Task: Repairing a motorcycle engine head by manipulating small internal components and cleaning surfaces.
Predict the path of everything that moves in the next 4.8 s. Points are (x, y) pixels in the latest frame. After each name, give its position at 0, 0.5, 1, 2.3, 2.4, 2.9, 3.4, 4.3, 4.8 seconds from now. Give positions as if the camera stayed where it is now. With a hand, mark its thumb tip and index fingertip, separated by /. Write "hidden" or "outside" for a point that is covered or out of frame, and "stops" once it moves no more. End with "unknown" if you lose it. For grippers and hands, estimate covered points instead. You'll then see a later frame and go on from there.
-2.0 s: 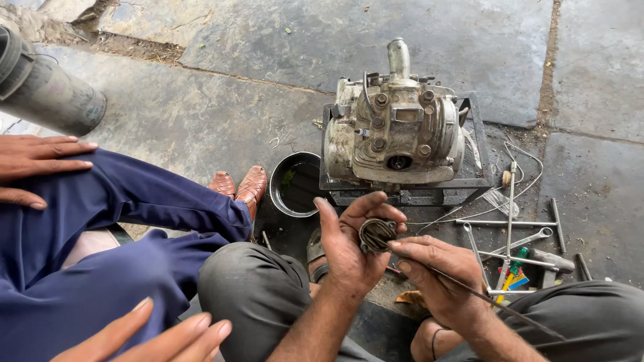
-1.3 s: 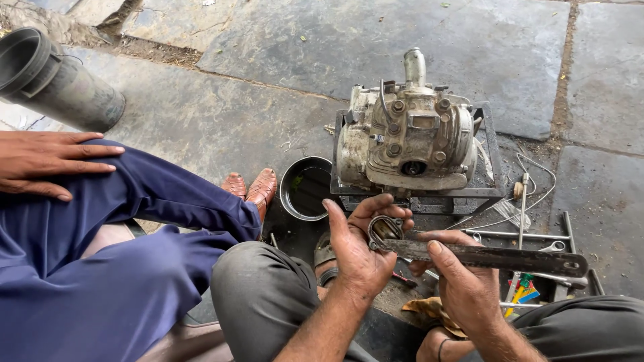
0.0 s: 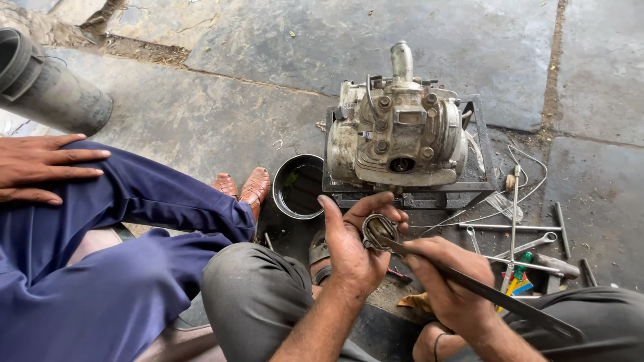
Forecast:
round metal tappet cover: (378, 232) (376, 230) (383, 234) (378, 235) (382, 236) (379, 235) (384, 233) (395, 240) (395, 240)
flat dark metal scraper blade: (481, 289) (460, 303) (439, 307) (436, 303) (437, 306) (448, 307) (486, 278) (492, 271) (492, 266)
left hand: (317, 199)/(387, 198) (318, 205)/(380, 197) (329, 207)/(392, 200) (319, 202)/(387, 197) (325, 202)/(393, 200) (319, 202)/(384, 197) (316, 202)/(391, 195) (331, 204)/(412, 204) (332, 204)/(412, 200)
right hand: (412, 258)/(409, 246) (407, 257)/(407, 242) (406, 259)/(401, 244) (412, 283)/(402, 256) (409, 276)/(401, 254) (408, 276)/(400, 258) (416, 259)/(410, 242) (422, 248)/(419, 232) (424, 246)/(417, 233)

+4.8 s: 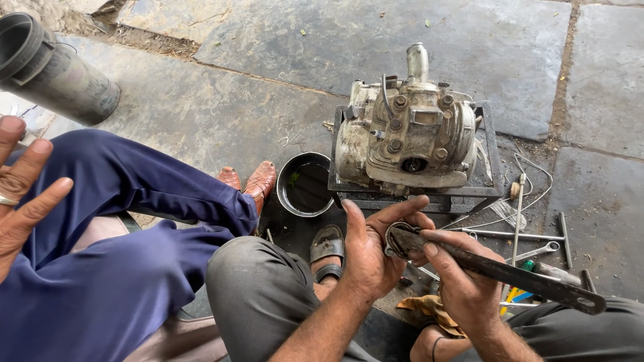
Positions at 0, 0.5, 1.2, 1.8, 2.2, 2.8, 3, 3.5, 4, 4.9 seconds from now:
left hand: (340, 202)/(421, 202) (342, 202)/(422, 201) (342, 203)/(422, 203) (342, 201)/(423, 203) (341, 201)/(422, 204) (342, 204)/(419, 207) (343, 206)/(419, 205) (342, 206)/(413, 197) (341, 205)/(413, 194) (344, 207)/(408, 189)
right hand: (431, 249)/(424, 235) (433, 250)/(425, 235) (435, 249)/(425, 237) (437, 248)/(427, 233) (427, 254)/(422, 243) (442, 244)/(435, 231) (442, 245)/(434, 231) (431, 252)/(424, 238) (436, 252)/(428, 238) (448, 249)/(441, 232)

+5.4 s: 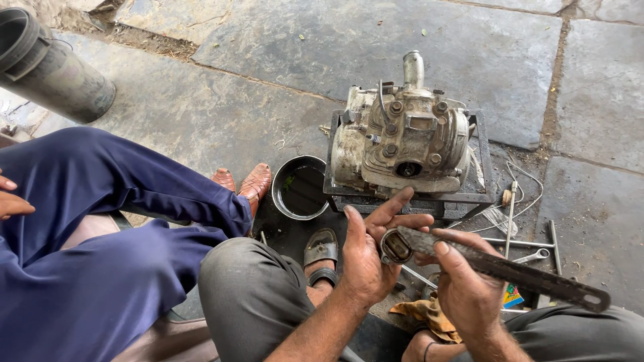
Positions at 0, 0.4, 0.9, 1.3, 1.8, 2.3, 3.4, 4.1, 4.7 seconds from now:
round metal tappet cover: (395, 246) (398, 248) (401, 249) (401, 246) (401, 246) (400, 246) (380, 233) (375, 228) (380, 232)
flat dark metal scraper blade: (505, 269) (506, 261) (509, 258) (493, 263) (498, 263) (500, 261) (477, 242) (542, 280) (423, 259)
left hand: (343, 207)/(408, 192) (348, 208)/(413, 194) (354, 210)/(418, 196) (352, 207)/(415, 195) (350, 205)/(415, 193) (350, 203)/(415, 193) (365, 206)/(379, 189) (316, 207)/(363, 180) (319, 212)/(368, 182)
right hand: (445, 249)/(437, 233) (448, 247)/(441, 234) (451, 245)/(445, 232) (432, 253)/(425, 239) (435, 254)/(428, 238) (435, 250)/(429, 236) (443, 241)/(420, 238) (477, 254)/(472, 226) (391, 264)/(400, 233)

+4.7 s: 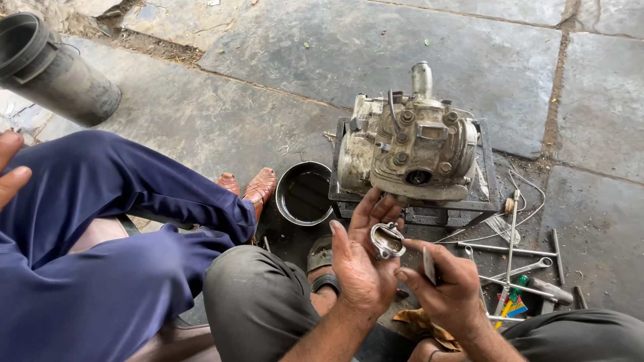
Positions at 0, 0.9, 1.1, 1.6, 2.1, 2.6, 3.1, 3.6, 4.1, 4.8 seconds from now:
round metal tappet cover: (387, 240) (414, 237) (425, 234) (423, 233) (423, 206) (414, 195) (412, 192) (414, 191) (420, 189) (421, 187)
flat dark metal scraper blade: (430, 267) (459, 220) (470, 218) (472, 223) (492, 225) (483, 216) (481, 214) (485, 211) (474, 224) (486, 211)
left hand: (327, 220)/(376, 190) (401, 250)/(398, 214) (411, 247)/(403, 216) (414, 244)/(412, 225) (409, 216)/(407, 200) (402, 200)/(394, 190) (400, 200)/(392, 191) (402, 199)/(392, 191) (408, 197)/(397, 190) (418, 194)/(398, 178)
right hand: (398, 273)/(407, 241) (443, 235)/(430, 246) (454, 229)/(435, 237) (452, 236)/(430, 238) (434, 226)/(444, 206) (429, 213)/(439, 201) (428, 211)/(439, 198) (431, 210)/(439, 196) (436, 202)/(445, 196) (434, 205)/(442, 204)

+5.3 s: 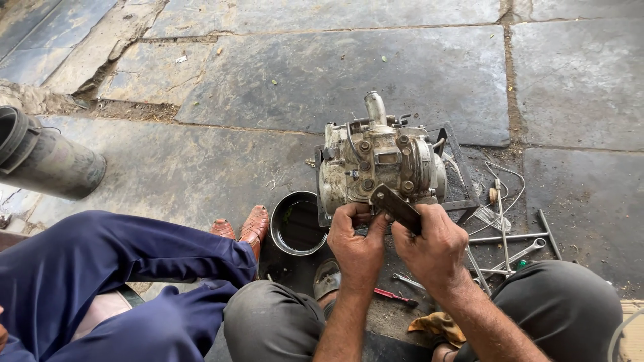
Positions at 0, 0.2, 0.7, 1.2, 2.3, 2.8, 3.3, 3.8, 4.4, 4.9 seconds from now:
flat dark metal scraper blade: (399, 209) (405, 210) (407, 276) (427, 266) hidden (410, 325) stops
left hand: (389, 212)/(368, 210) (387, 212)/(367, 211) (388, 213)/(367, 210) (385, 214)/(371, 198) (382, 214)/(359, 200) (386, 213)/(358, 195) (388, 212)/(359, 197) (387, 211)/(362, 196) (387, 210)/(365, 197) (385, 211)/(359, 198)
right hand: (403, 215)/(415, 214) (398, 212)/(412, 216) (406, 268)/(405, 272) (417, 287)/(413, 292) (438, 304)/(436, 296) (408, 259)/(424, 265) (402, 218)/(407, 209) (399, 205)/(413, 223) (404, 201)/(411, 219) (401, 207)/(405, 221)

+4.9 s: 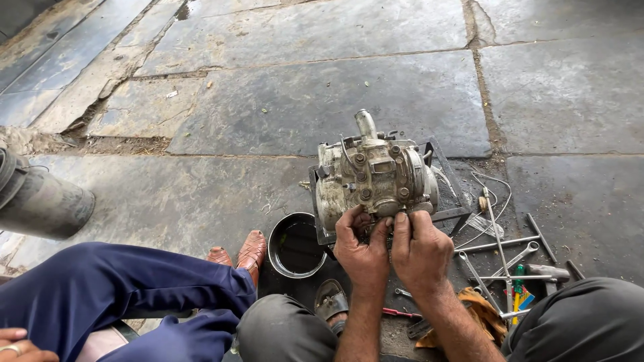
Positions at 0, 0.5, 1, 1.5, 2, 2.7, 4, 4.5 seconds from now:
left hand: (387, 219)/(362, 208) (389, 217)/(368, 223) (387, 218)/(366, 222) (382, 220)/(369, 221) (377, 220)/(370, 219) (387, 218)/(370, 219) (380, 221)/(371, 222) (376, 217)/(371, 226)
right hand: (402, 214)/(406, 227) (404, 209)/(409, 225) (401, 216)/(403, 232) (375, 227)/(378, 218) (371, 219)/(384, 232) (405, 218)/(412, 217) (398, 217)/(412, 234) (396, 214)/(411, 223)

